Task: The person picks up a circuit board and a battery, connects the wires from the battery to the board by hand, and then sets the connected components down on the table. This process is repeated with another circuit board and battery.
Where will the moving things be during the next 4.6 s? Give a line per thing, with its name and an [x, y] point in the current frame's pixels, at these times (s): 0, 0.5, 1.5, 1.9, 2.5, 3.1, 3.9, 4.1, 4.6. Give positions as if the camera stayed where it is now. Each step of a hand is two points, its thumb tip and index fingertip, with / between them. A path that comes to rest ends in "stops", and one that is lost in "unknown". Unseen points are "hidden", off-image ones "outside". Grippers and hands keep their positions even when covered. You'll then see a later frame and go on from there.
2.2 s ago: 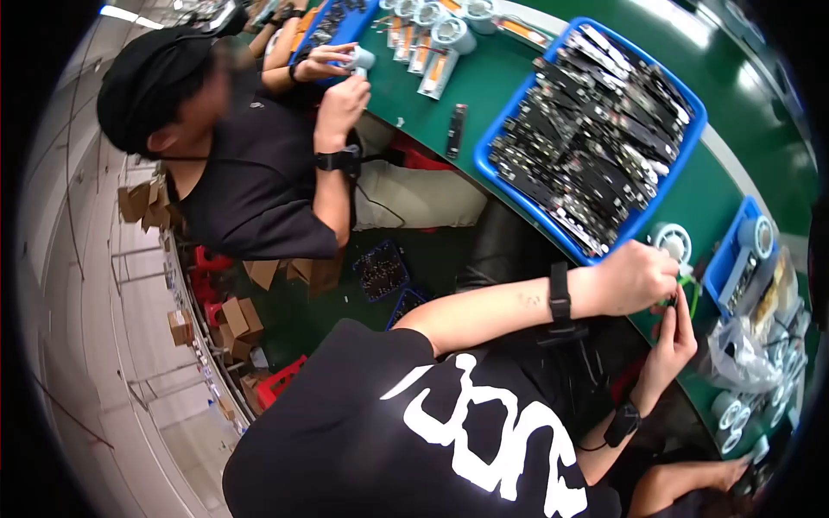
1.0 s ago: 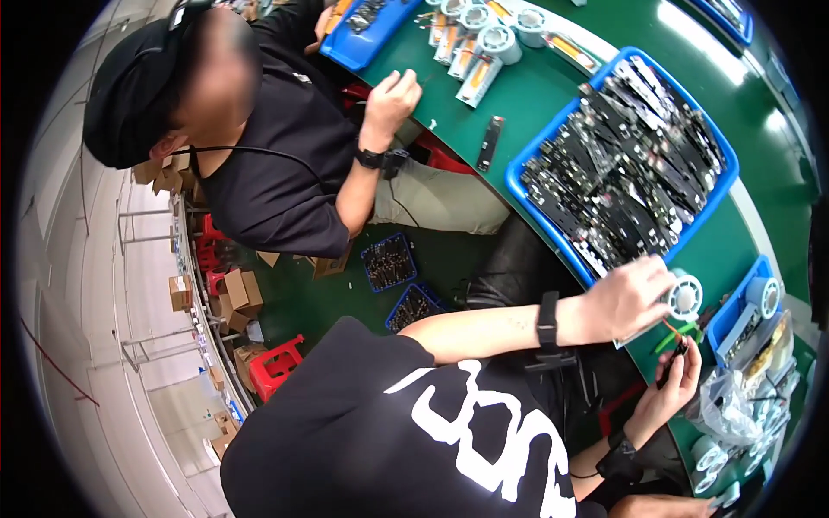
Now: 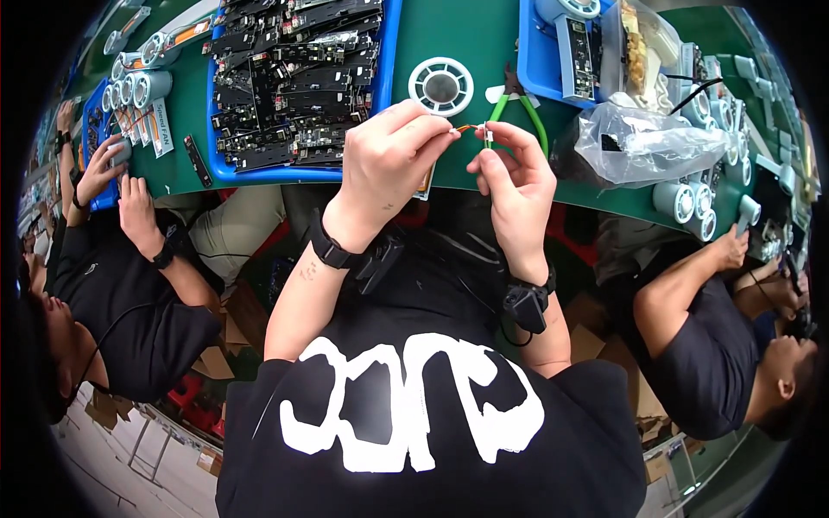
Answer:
light blue handheld fan body with battery: [438, 104] [438, 104] [438, 104] [438, 104] [438, 104] [438, 104] [432, 128] [433, 123] [436, 120]
black circuit board: [488, 142] [491, 141] [468, 145] [461, 149] [460, 153] [470, 170] [469, 179] [461, 176] [439, 159]
left hand: [451, 132]/[447, 123] [452, 135]/[448, 126] [452, 146]/[439, 135] [442, 149]/[434, 138] [447, 153]/[439, 137] [426, 142]/[421, 127] [420, 139]/[429, 122] [425, 146]/[432, 127] [433, 151]/[435, 128]
right hand: [485, 151]/[489, 123] [485, 149]/[490, 120] [478, 154]/[472, 123] [471, 156]/[462, 127] [473, 156]/[457, 130] [477, 137]/[461, 123] [480, 132]/[464, 120] [466, 141]/[458, 123] [453, 141]/[465, 115]

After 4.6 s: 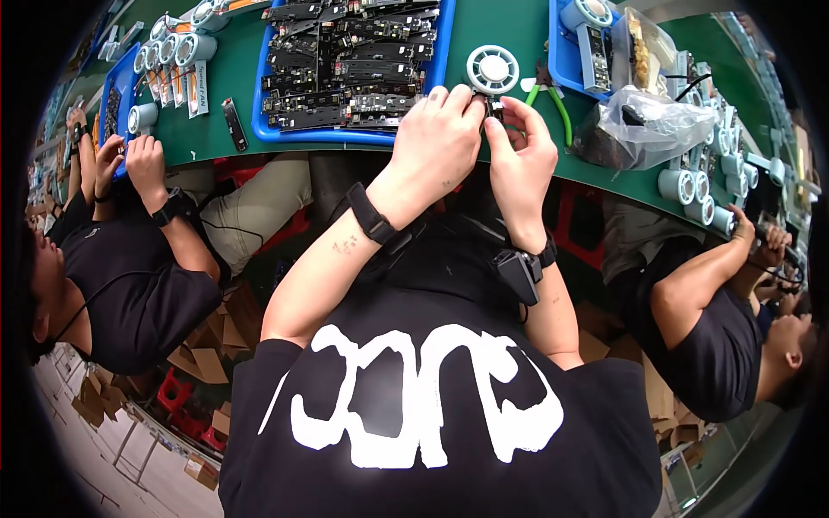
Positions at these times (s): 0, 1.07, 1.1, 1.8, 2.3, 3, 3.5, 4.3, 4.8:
light blue handheld fan body with battery: [490, 88] [516, 99] [517, 97] outside outside outside stops
black circuit board: [495, 117] [535, 126] [532, 123] outside outside outside stops
light blue handheld fan body with battery: [225, 9] [225, 9] [225, 9] [225, 9] [225, 9] [228, 7] [149, 87] [170, 172] [435, 87]
left hand: [471, 129]/[474, 109] [386, 198]/[402, 176] [371, 193]/[384, 173] [237, 130]/[222, 119] [255, 124]/[233, 113] [251, 121]/[231, 111] [208, 110]/[176, 101] [204, 174]/[192, 169] [147, 260]/[108, 256]
right hand: [490, 121]/[500, 100] [502, 119]/[521, 95] [500, 120]/[520, 97] outside outside [266, 6]/outside [202, 66]/[213, 39] [226, 166]/[251, 143] [436, 107]/[461, 114]

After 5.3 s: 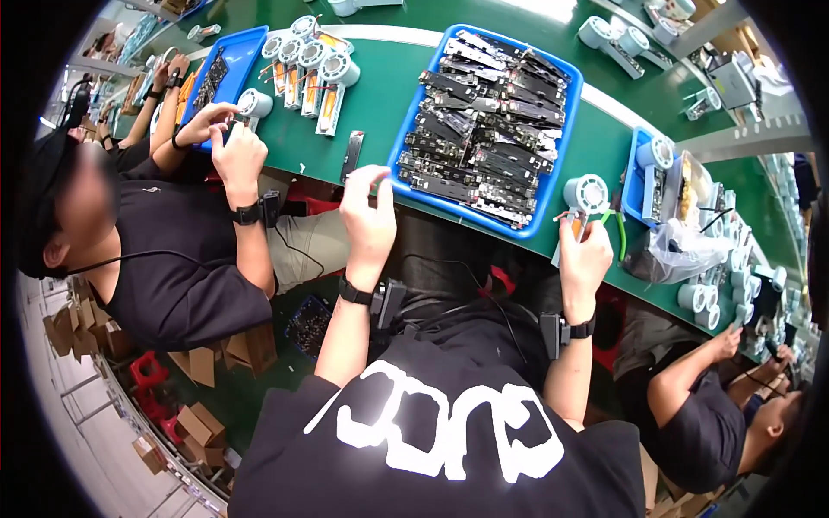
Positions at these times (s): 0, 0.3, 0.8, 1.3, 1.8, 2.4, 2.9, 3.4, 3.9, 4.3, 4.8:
light blue handheld fan body with battery: [580, 214] [577, 201] stops
black circuit board: hidden hidden hidden [463, 154] [460, 130] [511, 233] [523, 246] [506, 242] [528, 238] [578, 218] [591, 222]
left hand: [390, 178]/[383, 172] [351, 160]/[344, 146] [352, 138]/[338, 123] [473, 154]/[464, 138] [458, 148]/[455, 132] [496, 229]/[509, 224] [515, 247]/[529, 243] [495, 243]/[507, 240] [547, 246]/[536, 236] [563, 228]/[563, 209] [568, 226]/[566, 213]
right hand: [567, 217]/[581, 231] [560, 205]/[580, 208] [559, 211]/[564, 201] [572, 216]/[580, 208] [564, 227]/[568, 214] [578, 223]/[579, 205] [594, 212]/[597, 217] [605, 206]/[607, 204] [587, 218]/[592, 213] [585, 221]/[590, 213] [598, 224]/[604, 215]

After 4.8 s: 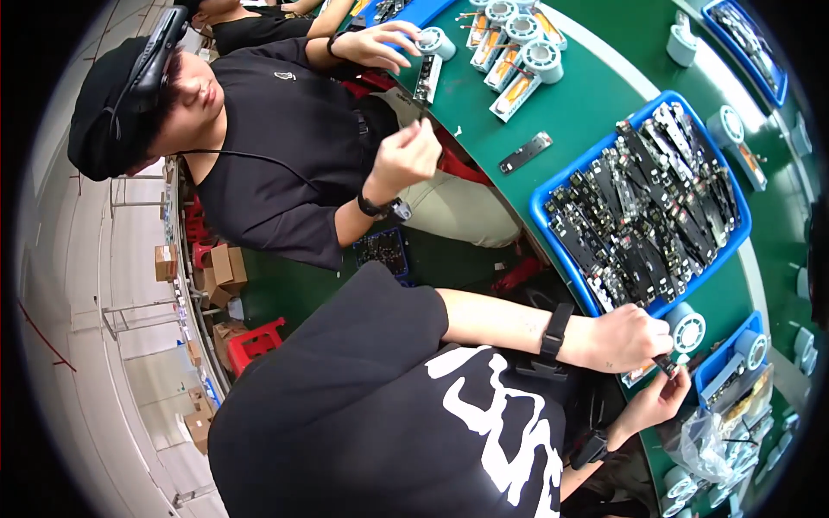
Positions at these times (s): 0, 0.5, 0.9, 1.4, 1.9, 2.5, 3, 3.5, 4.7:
black circuit board: [665, 364] [659, 349] [645, 317] [644, 325] [646, 338] [634, 334] [638, 333] [641, 345] [659, 360]
left hand: [646, 357]/[653, 344] [655, 350]/[661, 334] [650, 314]/[652, 315] [646, 323]/[647, 318] [646, 341]/[658, 322] [640, 342]/[648, 317] [636, 345]/[651, 325] [646, 347]/[660, 336] [656, 368]/[669, 357]
right hand: [669, 368]/[679, 364] [657, 349]/[663, 343] [650, 336]/[659, 332] [654, 343]/[662, 344] [657, 348]/[666, 350] [652, 344]/[658, 350] [646, 342]/[653, 347] [648, 345]/[654, 348] [668, 364]/[672, 361]

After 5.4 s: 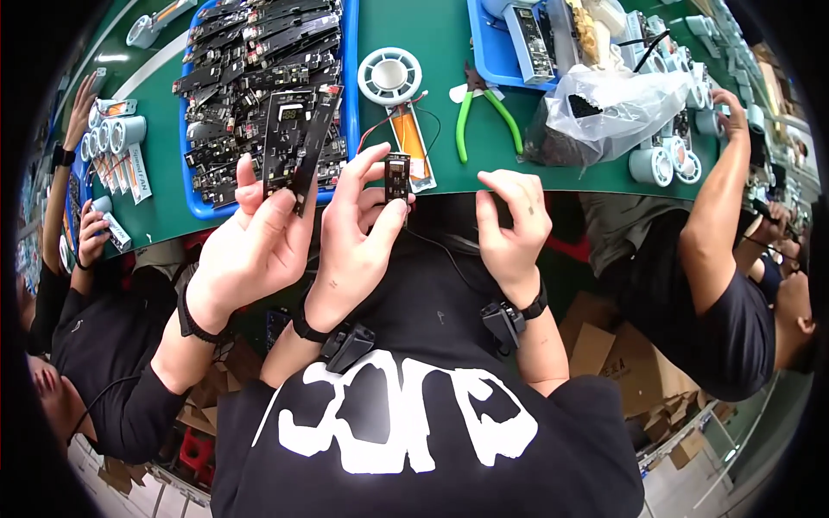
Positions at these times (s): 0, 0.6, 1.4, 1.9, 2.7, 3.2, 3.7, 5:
black circuit board: [398, 181] [404, 167] [355, 184] [333, 151] [364, 166] [344, 172] [376, 179] [460, 159]
bunch of black circuit boards: [298, 142] [298, 142] [507, 253] [492, 284] hidden hidden hidden hidden
left hand: [398, 205]/[386, 147] [243, 257]/[235, 214] [346, 189]/[341, 148] [333, 144]/[328, 106] [369, 173]/[348, 125] [355, 162]/[342, 119] [384, 185]/[373, 138] [399, 155]/[403, 143]
right hand: [484, 192]/[484, 178] [435, 214]/[440, 176] [541, 264]/[540, 260] [516, 296]/[512, 294] [445, 133]/[445, 129] [480, 225]/[473, 220] [519, 239]/[521, 203] [459, 159]/[448, 109]

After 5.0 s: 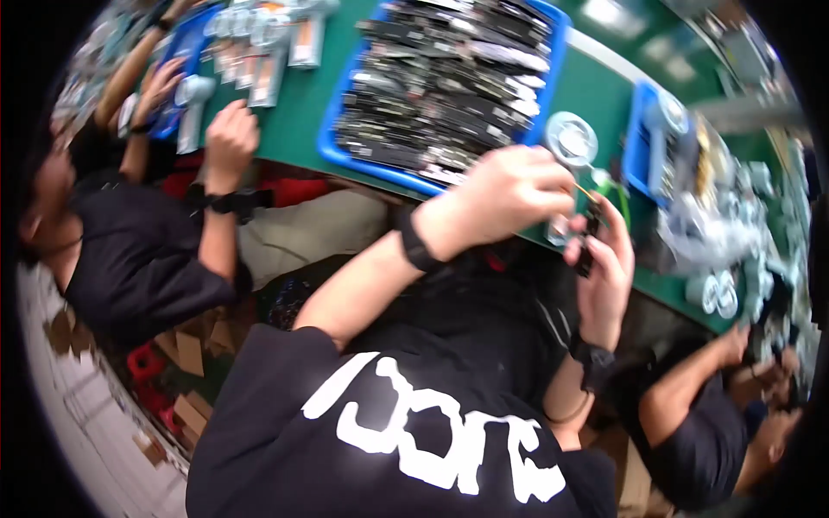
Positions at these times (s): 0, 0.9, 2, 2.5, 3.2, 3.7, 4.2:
black circuit board: [588, 238] [620, 257] [589, 229] [607, 251] [612, 263] [599, 231] [590, 228]
left hand: [553, 212]/[564, 205] [591, 206]/[586, 203] [571, 198]/[578, 192] [590, 224]/[582, 219] [600, 215]/[594, 210] [581, 206]/[596, 195] [577, 207]/[587, 196]
right hand: [590, 238]/[594, 193] [621, 241]/[626, 213] [584, 231]/[588, 197] [611, 238]/[614, 211] [615, 247]/[620, 221] [591, 239]/[602, 206] [576, 236]/[597, 205]

